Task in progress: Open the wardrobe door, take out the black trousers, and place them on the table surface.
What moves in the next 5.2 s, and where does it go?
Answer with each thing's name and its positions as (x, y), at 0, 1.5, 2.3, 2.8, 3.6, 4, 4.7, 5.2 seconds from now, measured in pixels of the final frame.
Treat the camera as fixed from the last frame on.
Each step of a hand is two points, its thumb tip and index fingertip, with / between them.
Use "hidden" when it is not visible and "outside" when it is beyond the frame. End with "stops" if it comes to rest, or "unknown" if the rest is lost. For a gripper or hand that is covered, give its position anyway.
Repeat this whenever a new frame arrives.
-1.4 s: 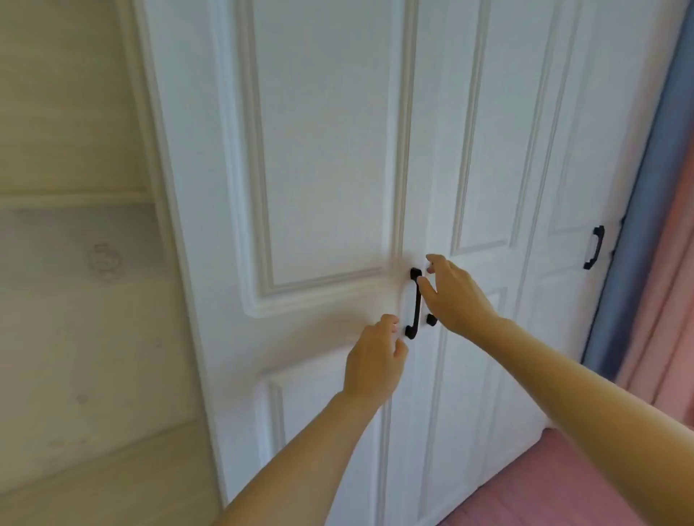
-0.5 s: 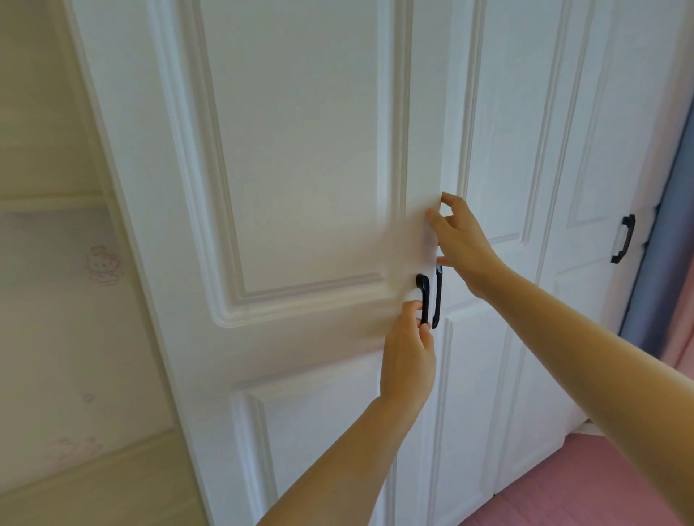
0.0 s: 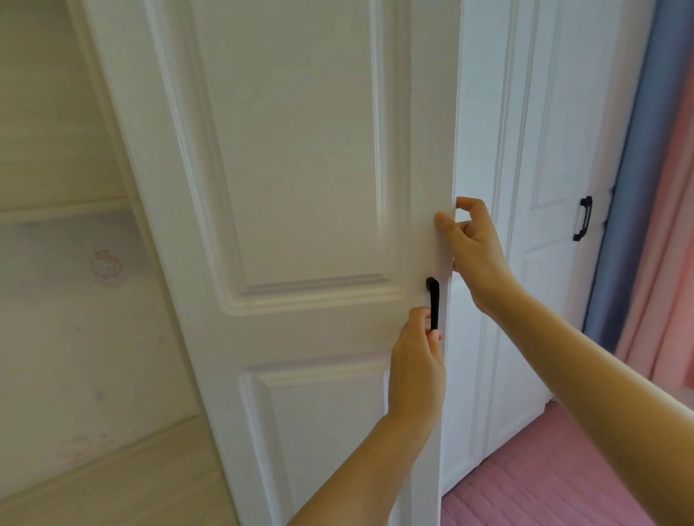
white wardrobe door: (309, 271) (218, 373) (185, 383) (66, 252) stops
black trousers and black top on hangers: hidden hidden (300, 411) (300, 411) (300, 411) (300, 411) (333, 297) (324, 292)
left hand: (439, 325)/(436, 313) outside outside outside/(326, 496) (271, 327)/(255, 304) (265, 316)/(250, 297) (287, 268)/(286, 264) (288, 255)/(293, 249)

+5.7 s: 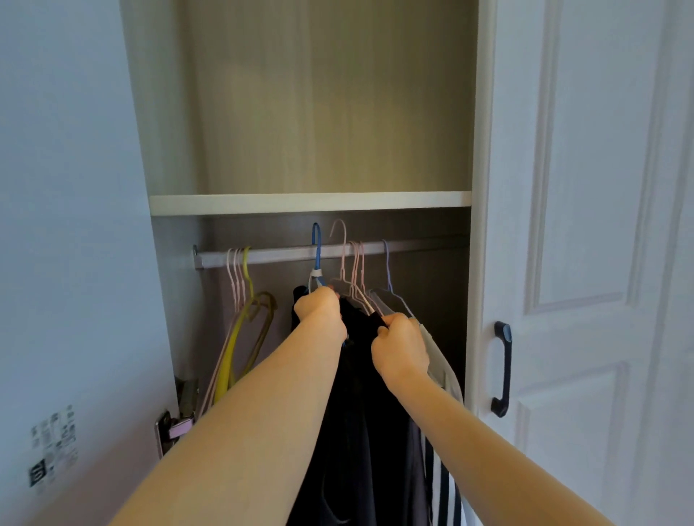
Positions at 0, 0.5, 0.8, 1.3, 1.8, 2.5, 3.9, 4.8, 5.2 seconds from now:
black trousers and black top on hangers: (360, 434) outside hidden hidden hidden hidden hidden hidden hidden
left hand: (329, 294)/(331, 294) (342, 308)/(349, 309) (364, 347)/(368, 355) outside/(433, 517) unknown
right hand: (381, 331)/(377, 323) (402, 355)/(395, 349) (428, 414)/(419, 414) outside unknown

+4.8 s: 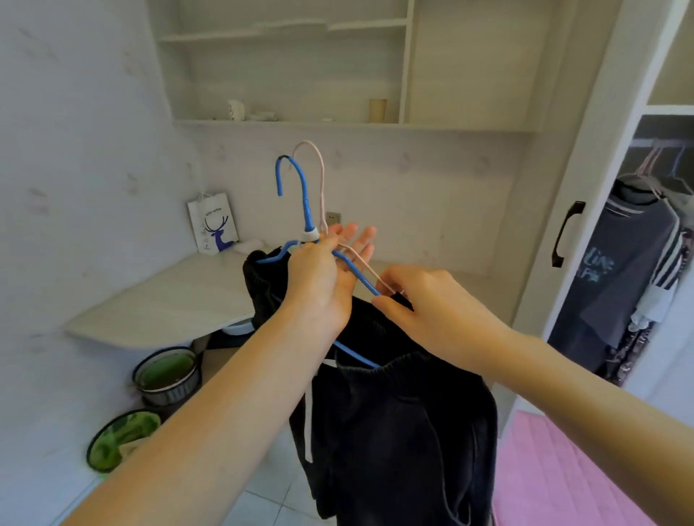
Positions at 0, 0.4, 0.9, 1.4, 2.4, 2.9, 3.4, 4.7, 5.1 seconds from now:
black trousers and black top on hangers: (396, 434) (296, 407) (245, 384) (253, 336) (207, 283) (193, 281) (204, 281) (226, 323) (228, 336)
left hand: (336, 235)/(345, 226) (251, 232)/(259, 225) (213, 236)/(224, 235) (152, 223)/(158, 221) (133, 198)/(133, 198) (129, 201)/(128, 203) (151, 207)/(152, 208) (177, 256)/(177, 258) (179, 266)/(179, 269)
right hand: (372, 293)/(380, 297) (290, 274)/(284, 258) (236, 248)/(239, 255) (245, 221)/(247, 226) (208, 180)/(212, 183) (211, 198)/(217, 203) (218, 201)/(225, 204) (231, 244)/(233, 247) (239, 258)/(238, 257)

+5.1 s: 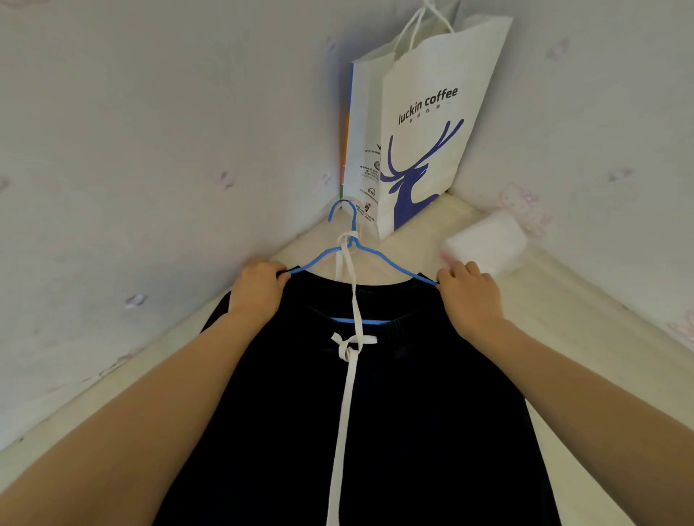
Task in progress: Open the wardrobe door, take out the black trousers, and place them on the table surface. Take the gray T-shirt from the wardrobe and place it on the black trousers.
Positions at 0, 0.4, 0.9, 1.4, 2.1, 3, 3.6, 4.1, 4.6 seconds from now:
black trousers and black top on hangers: (358, 423) (356, 428) (343, 467) (343, 467) (343, 467) (343, 467) hidden hidden hidden
left hand: (284, 271)/(284, 274) (284, 291)/(278, 266) (320, 403)/(316, 363) outside outside unknown
right hand: (449, 292)/(448, 282) (438, 301)/(440, 283) (447, 402)/(455, 358) outside unknown

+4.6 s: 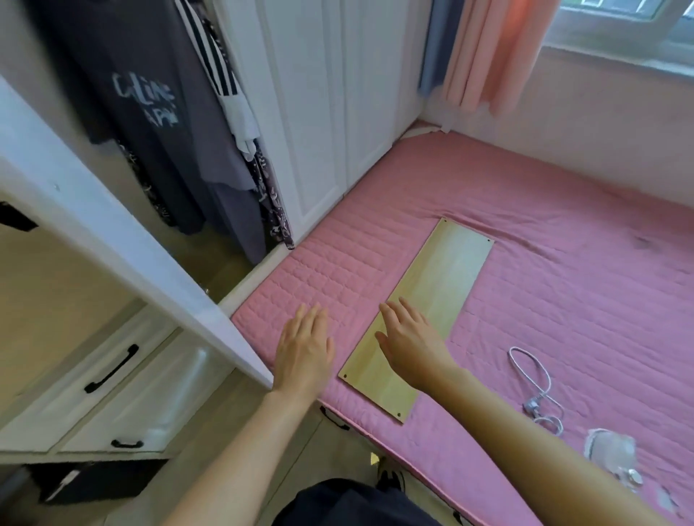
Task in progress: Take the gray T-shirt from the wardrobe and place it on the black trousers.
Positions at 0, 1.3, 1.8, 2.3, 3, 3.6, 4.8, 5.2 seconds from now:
gray T-shirt and striped shirt on pink hangers: (163, 108) (163, 108) (163, 108) (163, 108) (137, 12) outside (391, 159) (508, 314)
left hand: (331, 336)/(323, 305) (197, 70)/(176, 39) outside outside outside outside outside (310, 34)/(293, 25)
right hand: (377, 332)/(383, 303) (237, 51)/(234, 33) outside outside outside outside (342, 8)/(317, 22) (435, 78)/(399, 90)

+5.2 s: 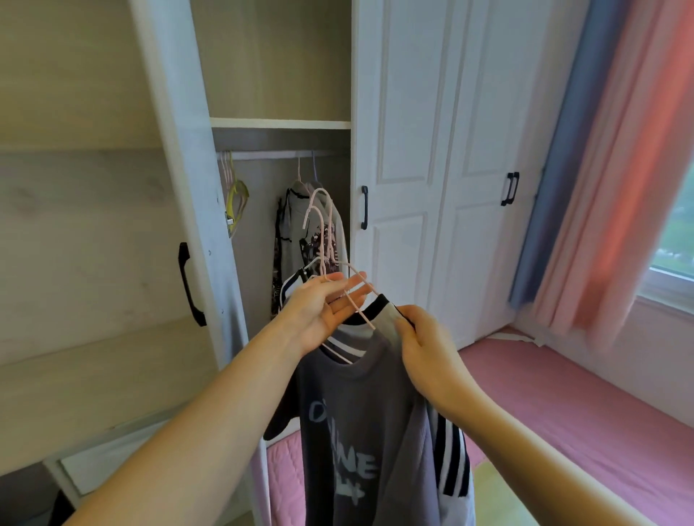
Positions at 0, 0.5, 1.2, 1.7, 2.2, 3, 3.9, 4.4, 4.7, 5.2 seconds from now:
gray T-shirt and striped shirt on pink hangers: (363, 445) outside hidden hidden hidden hidden hidden hidden hidden outside
left hand: (351, 281)/(347, 275) (329, 361)/(352, 349) (275, 449)/(291, 411) outside unknown
right hand: (402, 315)/(386, 315) (416, 462)/(390, 450) outside outside unknown

